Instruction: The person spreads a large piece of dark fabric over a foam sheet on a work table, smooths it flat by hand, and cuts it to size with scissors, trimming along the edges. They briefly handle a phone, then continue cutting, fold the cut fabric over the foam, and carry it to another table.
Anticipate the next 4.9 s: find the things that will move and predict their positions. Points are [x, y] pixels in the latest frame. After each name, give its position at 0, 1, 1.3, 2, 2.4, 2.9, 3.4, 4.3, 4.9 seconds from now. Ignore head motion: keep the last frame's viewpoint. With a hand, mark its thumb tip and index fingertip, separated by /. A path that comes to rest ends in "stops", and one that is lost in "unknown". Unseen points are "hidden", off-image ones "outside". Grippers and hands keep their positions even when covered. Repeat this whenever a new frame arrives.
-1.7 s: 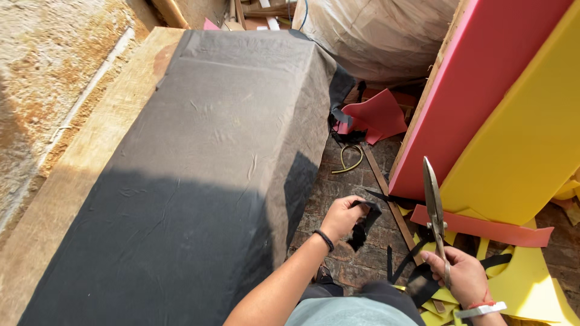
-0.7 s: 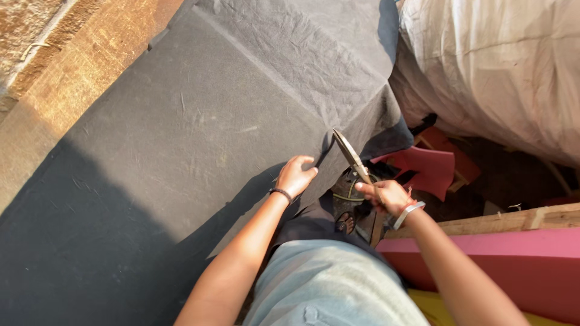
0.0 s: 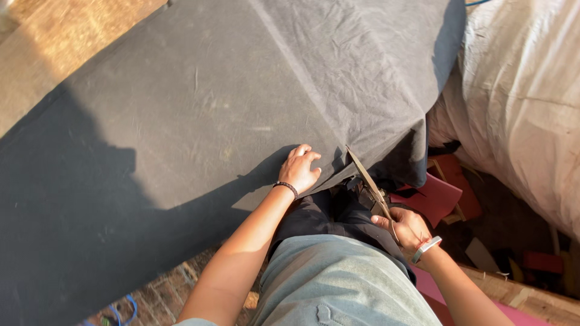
large metal scissors: [376, 192] [345, 146] [321, 119] [272, 34] outside outside outside outside outside
left hand: [318, 171]/[318, 158] [333, 123]/[331, 117] [358, 117]/[354, 99] [259, 80]/[221, 54] [268, 91]/[222, 59] stops
right hand: [371, 217]/[382, 222] [341, 165]/[359, 168] [337, 155]/[350, 155] [269, 53]/[289, 61] [240, 12]/[263, 18] [235, 2]/[266, 15] outside [261, 22]/[287, 26] [248, 16]/[272, 24]

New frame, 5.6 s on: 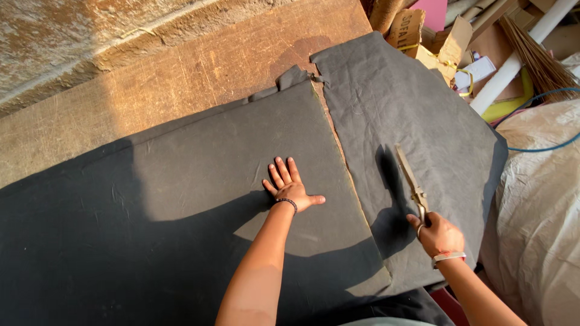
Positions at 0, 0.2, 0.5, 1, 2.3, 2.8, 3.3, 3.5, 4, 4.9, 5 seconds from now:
large metal scissors: [418, 196] [449, 197] [438, 174] [448, 225] [337, 253] [274, 275] [264, 277] [245, 282] [184, 307] outside outside
left hand: [323, 201]/[288, 160] [315, 203]/[290, 172] [321, 247]/[298, 228] [369, 255]/[372, 269] [374, 258]/[377, 265] [383, 273]/[380, 271] [245, 310]/[244, 303] [244, 312]/[244, 304] [219, 322]/[221, 315] outside outside
right hand: [409, 214]/[425, 224] [433, 219]/[452, 225] [433, 205]/[440, 199] [464, 254]/[470, 245] [352, 259]/[364, 250] [290, 286]/[305, 273] [281, 288]/[296, 277] [263, 292]/[278, 283] [196, 314]/[216, 302] outside outside

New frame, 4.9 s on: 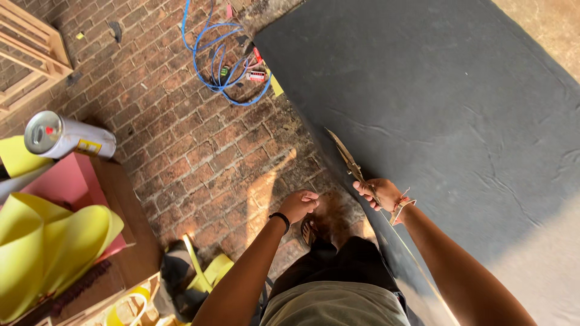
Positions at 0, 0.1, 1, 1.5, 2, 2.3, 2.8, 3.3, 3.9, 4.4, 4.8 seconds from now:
large metal scissors: [353, 168] [349, 162] [283, 74] [285, 101] [285, 204] [251, 290] outside outside outside outside outside
left hand: [317, 202]/[316, 196] [313, 194]/[312, 189] [274, 121]/[274, 120] [263, 94]/[267, 95] [287, 119]/[290, 121] [273, 181]/[277, 185] [273, 288]/[278, 290] outside outside outside outside
right hand: [352, 184]/[362, 197] [348, 177]/[357, 189] [279, 87]/[290, 100] [279, 118]/[286, 129] [264, 201]/[255, 209] [234, 274]/[222, 273] outside outside outside outside outside

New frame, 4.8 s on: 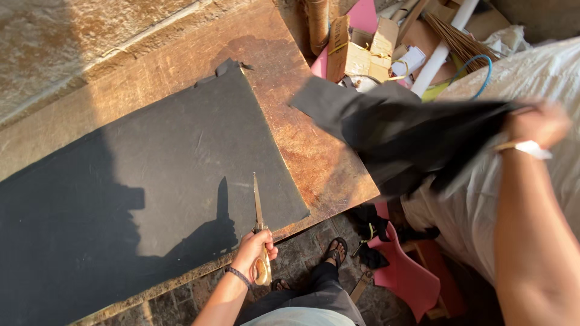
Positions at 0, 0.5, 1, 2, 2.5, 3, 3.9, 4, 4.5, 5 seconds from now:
large metal scissors: [259, 225] [247, 212] [209, 216] [208, 285] [176, 282] [181, 310] [167, 314] [165, 313] [191, 297] outside
foam sheet covered in dark fabric: [118, 208] [118, 208] [118, 208] [118, 208] [118, 208] [106, 218] [88, 242] [81, 250] [42, 301] [23, 293]
large dark fabric offcut: [408, 136] [389, 117] stops
left hand: [270, 234]/[269, 238] [258, 221]/[256, 224] [215, 230]/[207, 230] [137, 288]/[139, 279] [115, 287]/[121, 280] [98, 196]/[96, 180] [40, 191]/[45, 178] [19, 206]/[20, 188] outside outside
right hand: [494, 121]/[498, 105] [359, 192]/[359, 184] [207, 217]/[219, 210] [195, 276]/[196, 274] [165, 277]/[168, 272] [176, 296]/[187, 288] [154, 313]/[160, 303] [152, 313]/[158, 302] [176, 297]/[175, 285] outside

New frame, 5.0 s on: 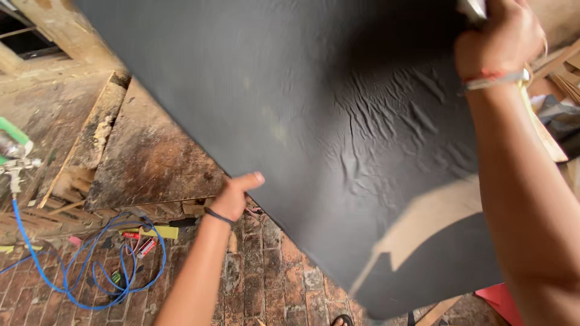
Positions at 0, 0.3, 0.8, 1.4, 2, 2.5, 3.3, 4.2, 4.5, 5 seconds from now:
large metal scissors: [475, 9] [280, 43] [346, 191] [424, 228] [489, 235] [438, 183] [511, 180] [437, 183] [392, 185] [371, 189]
foam sheet covered in dark fabric: [353, 118] [300, 121] [295, 144] [293, 162] [296, 146] stops
long narrow dark fabric strip: hidden hidden hidden hidden hidden hidden hidden [435, 199] [421, 206] [389, 204]
left hand: [259, 173]/[261, 164] [279, 194]/[274, 187] [271, 196]/[275, 201] [261, 219]/[262, 223] [424, 212]/[427, 218] [414, 152]/[422, 164] [443, 205]/[423, 208] [452, 200]/[450, 205] [457, 209]/[453, 219] [392, 216]/[371, 222]
right hand: [470, 33]/[462, 21] [296, 48]/[288, 41] [345, 198]/[340, 194] [409, 230]/[408, 226] [478, 241]/[473, 228] [467, 193]/[459, 198] [541, 190]/[539, 190] [457, 187]/[466, 186] [406, 191]/[416, 189] [388, 194]/[399, 192]

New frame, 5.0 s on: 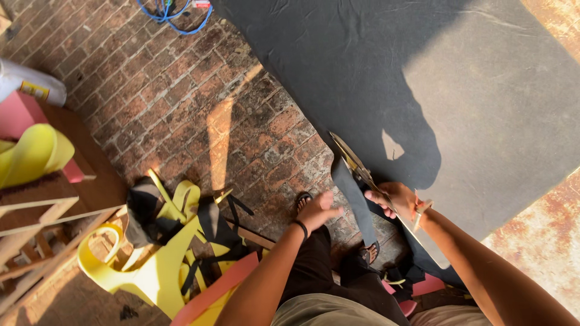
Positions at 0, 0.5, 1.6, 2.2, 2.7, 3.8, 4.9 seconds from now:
large metal scissors: [362, 173] [367, 182] [288, 82] [267, 55] [268, 66] outside outside
long narrow dark fabric strip: [355, 201] [337, 163] [278, 107] [243, 86] [243, 47] [165, 24] hidden
left hand: [345, 209]/[332, 192] [333, 145]/[332, 142] [300, 147]/[290, 155] [245, 113]/[238, 102] [251, 51]/[247, 56] [167, 85]/[164, 87] outside
right hand: [366, 194]/[378, 205] [370, 206]/[387, 215] [288, 97]/[301, 109] [268, 74]/[280, 85] [272, 85]/[284, 94] outside outside

